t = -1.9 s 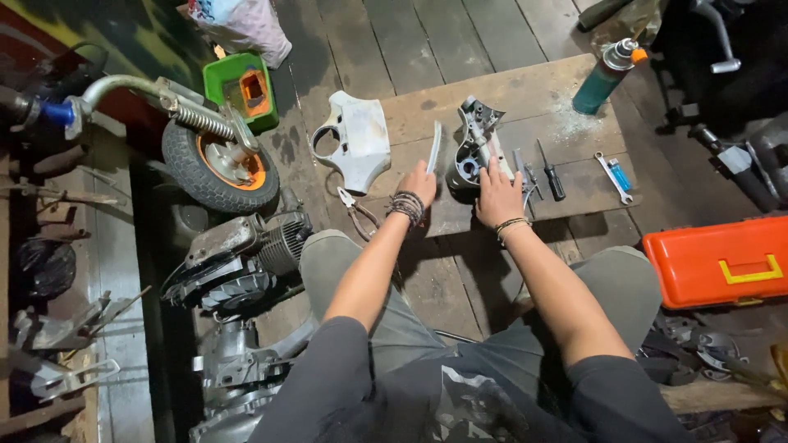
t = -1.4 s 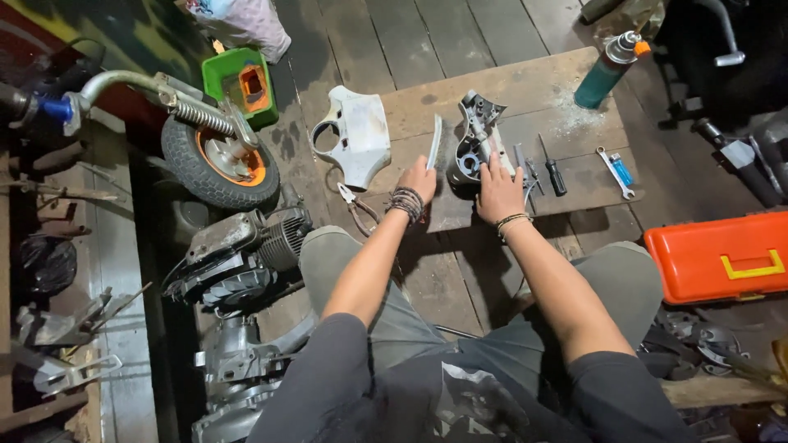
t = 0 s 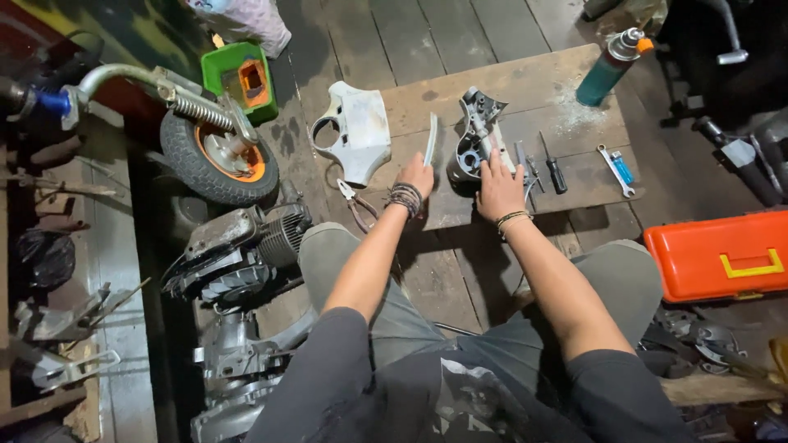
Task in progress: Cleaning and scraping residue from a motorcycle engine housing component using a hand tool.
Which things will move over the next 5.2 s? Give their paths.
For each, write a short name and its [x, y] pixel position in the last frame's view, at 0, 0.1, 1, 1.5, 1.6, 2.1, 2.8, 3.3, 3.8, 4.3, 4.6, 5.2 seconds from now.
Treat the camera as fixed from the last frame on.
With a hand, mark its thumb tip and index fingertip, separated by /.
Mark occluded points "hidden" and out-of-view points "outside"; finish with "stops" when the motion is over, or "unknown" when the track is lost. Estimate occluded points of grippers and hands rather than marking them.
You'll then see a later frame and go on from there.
wire brush with pale back and red handle: [428, 156] [433, 168] [431, 156] [436, 155] [430, 156] [442, 150] [436, 157] [423, 170] [427, 157] [438, 154] [439, 170] [437, 164]
left hand: [429, 166]/[425, 160] [432, 176]/[429, 172] [434, 166]/[431, 162] [440, 167]/[441, 167] [430, 165]/[427, 161] [444, 161]/[443, 159] [439, 164]/[440, 167] [427, 175]/[422, 176] [430, 165]/[429, 165] [441, 163]/[442, 163] [440, 177]/[435, 174] [437, 171]/[434, 169]

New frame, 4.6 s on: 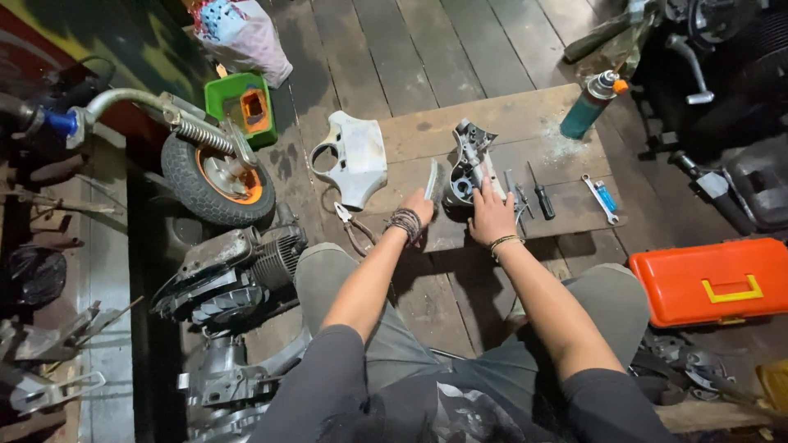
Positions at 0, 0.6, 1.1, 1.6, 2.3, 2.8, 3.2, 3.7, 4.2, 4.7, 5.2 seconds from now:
wire brush with pale back and red handle: [430, 193] [428, 187] [429, 186] [428, 186] [422, 177] [428, 180] stops

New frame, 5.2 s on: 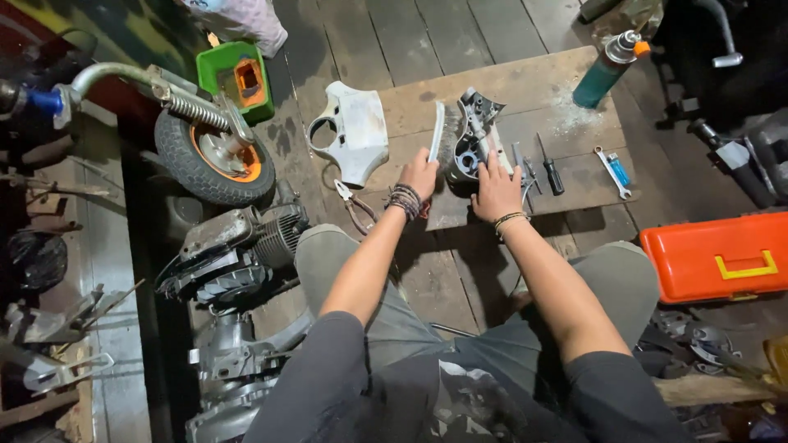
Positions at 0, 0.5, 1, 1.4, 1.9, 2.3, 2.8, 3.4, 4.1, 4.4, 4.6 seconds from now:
wire brush with pale back and red handle: [433, 151] [436, 153] [436, 156] [432, 170] [435, 166] [432, 173] [435, 172] [435, 169] [437, 154] [431, 171] [435, 153]
left hand: [436, 161]/[434, 157] [438, 164]/[435, 160] [438, 167]/[435, 163] [434, 176]/[430, 175] [436, 176]/[433, 174] [434, 179]/[431, 179] [438, 178]/[435, 175] [437, 175]/[434, 171] [441, 165]/[440, 164] [433, 178]/[430, 176] [437, 164]/[437, 163]

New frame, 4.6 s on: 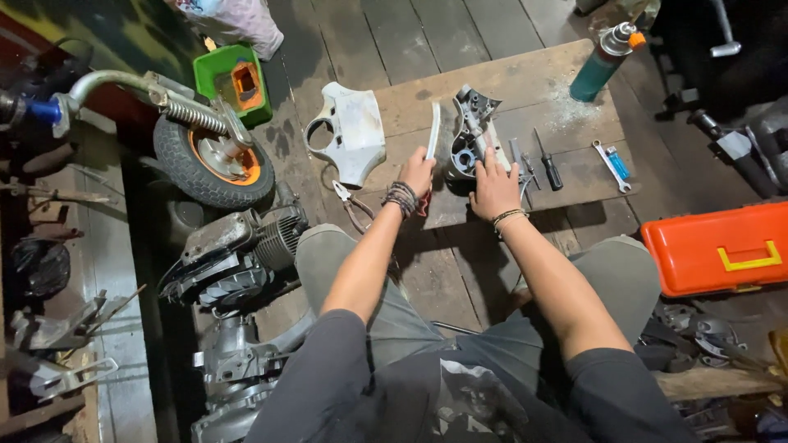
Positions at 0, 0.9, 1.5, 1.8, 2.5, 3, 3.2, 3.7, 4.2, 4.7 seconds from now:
wire brush with pale back and red handle: [431, 149] [433, 168] [433, 158] [434, 168] [428, 152] [425, 152] [436, 167] [435, 169] [435, 173] [435, 176]
left hand: [432, 160]/[433, 159] [435, 175]/[430, 171] [435, 168]/[433, 165] [432, 175]/[429, 174] [432, 162]/[430, 158] [431, 162]/[428, 160] [436, 176]/[433, 174] [437, 178]/[435, 177] stops

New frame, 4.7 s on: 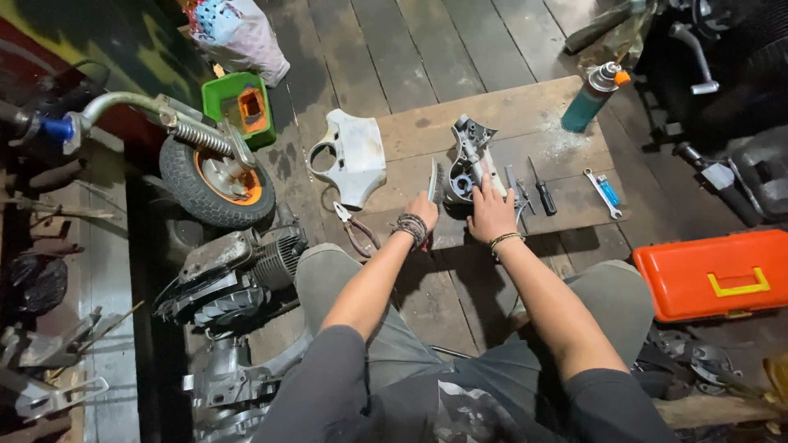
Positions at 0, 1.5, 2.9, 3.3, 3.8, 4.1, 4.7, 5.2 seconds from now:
wire brush with pale back and red handle: [431, 196] [434, 192] [434, 190] [424, 187] [432, 187] [430, 174] [425, 178] [427, 185]

